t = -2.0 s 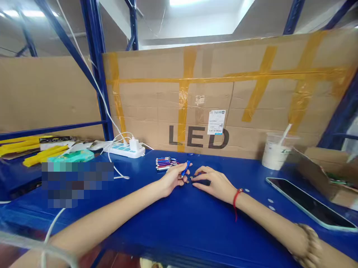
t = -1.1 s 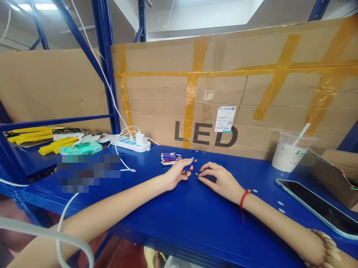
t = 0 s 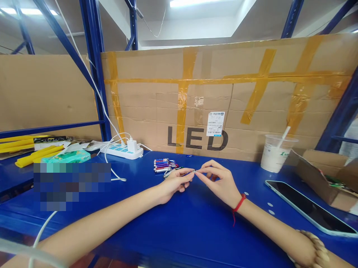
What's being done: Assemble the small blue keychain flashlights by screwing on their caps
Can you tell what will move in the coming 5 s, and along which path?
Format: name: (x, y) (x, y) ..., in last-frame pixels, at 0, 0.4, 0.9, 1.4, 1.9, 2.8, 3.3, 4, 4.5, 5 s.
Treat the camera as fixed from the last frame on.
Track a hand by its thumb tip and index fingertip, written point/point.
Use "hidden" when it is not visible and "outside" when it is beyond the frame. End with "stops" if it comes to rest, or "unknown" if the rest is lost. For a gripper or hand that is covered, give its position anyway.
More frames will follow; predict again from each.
blue keychain flashlight body: (185, 174) (184, 174) (182, 176) (188, 176) (188, 174) (183, 175) (180, 169) (181, 170) (179, 169) (178, 171)
silver button battery: hidden (190, 180) (191, 181) (196, 172) (194, 170) hidden hidden hidden hidden hidden
left hand: (198, 174)/(197, 173) (195, 169)/(193, 174) (190, 166)/(189, 171) (200, 176)/(195, 174) (197, 172)/(194, 173) (189, 162)/(189, 173) (184, 159)/(180, 174) (187, 156)/(179, 176) (183, 157)/(175, 178) (183, 160)/(178, 177)
right hand: (197, 172)/(196, 175) (198, 171)/(198, 170) (195, 185)/(193, 186) (200, 169)/(198, 170) (200, 168)/(200, 172) (205, 178)/(201, 174) (204, 179)/(200, 176) (205, 174)/(200, 172) (205, 172)/(202, 167) (202, 173)/(200, 171)

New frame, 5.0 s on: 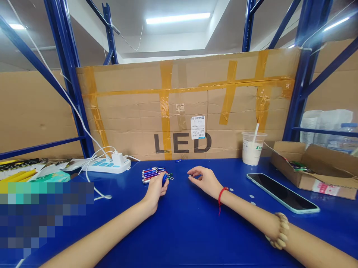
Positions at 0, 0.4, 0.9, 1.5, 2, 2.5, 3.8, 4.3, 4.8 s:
blue keychain flashlight body: (164, 179) (168, 181) (173, 188) (177, 202) (180, 205) (178, 196) (177, 192) (178, 194) (178, 197)
small flashlight end cap: (189, 176) (184, 181) (179, 186) (181, 201) (184, 205) (181, 195) (182, 191) (181, 194) (182, 197)
left hand: (169, 167)/(165, 185) (170, 167)/(166, 186) (176, 173)/(168, 195) (179, 184)/(170, 207) (179, 189)/(169, 209) (181, 183)/(178, 208) (182, 178)/(173, 194) (182, 180)/(175, 196) (182, 184)/(172, 197)
right hand: (190, 177)/(188, 175) (183, 180)/(185, 179) (179, 184)/(179, 186) (180, 200)/(185, 207) (182, 206)/(189, 215) (179, 197)/(183, 211) (184, 190)/(184, 190) (180, 193)/(184, 194) (180, 195)/(184, 200)

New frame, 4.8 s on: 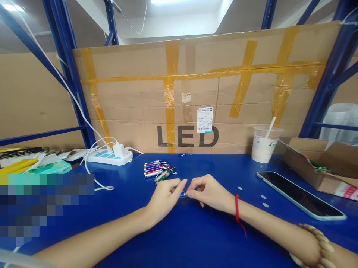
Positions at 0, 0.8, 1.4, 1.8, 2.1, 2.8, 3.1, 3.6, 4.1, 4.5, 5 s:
blue keychain flashlight body: (182, 194) (182, 185) (181, 186) (181, 184) (184, 184) (188, 190) (190, 187) (182, 182) (184, 183) (188, 187) (189, 180)
small flashlight end cap: (186, 194) (187, 183) (190, 183) (188, 179) (188, 179) (189, 182) (190, 179) (186, 176) (188, 177) (191, 180) (199, 176)
left hand: (186, 180)/(175, 194) (182, 181)/(183, 186) (187, 185)/(188, 183) (187, 184)/(187, 181) (189, 184)/(192, 181) (191, 192)/(195, 187) (191, 189)/(195, 185) (188, 183)/(190, 179) (191, 185)/(191, 181) (192, 187)/(192, 188) (195, 180)/(195, 183)
right hand: (184, 192)/(187, 197) (185, 180)/(190, 187) (188, 178)/(188, 176) (189, 179)/(187, 172) (188, 180)/(186, 174) (186, 175)/(189, 187) (188, 171)/(186, 177) (187, 173)/(186, 171) (188, 174)/(186, 174) (190, 177)/(188, 173) (199, 173)/(199, 167)

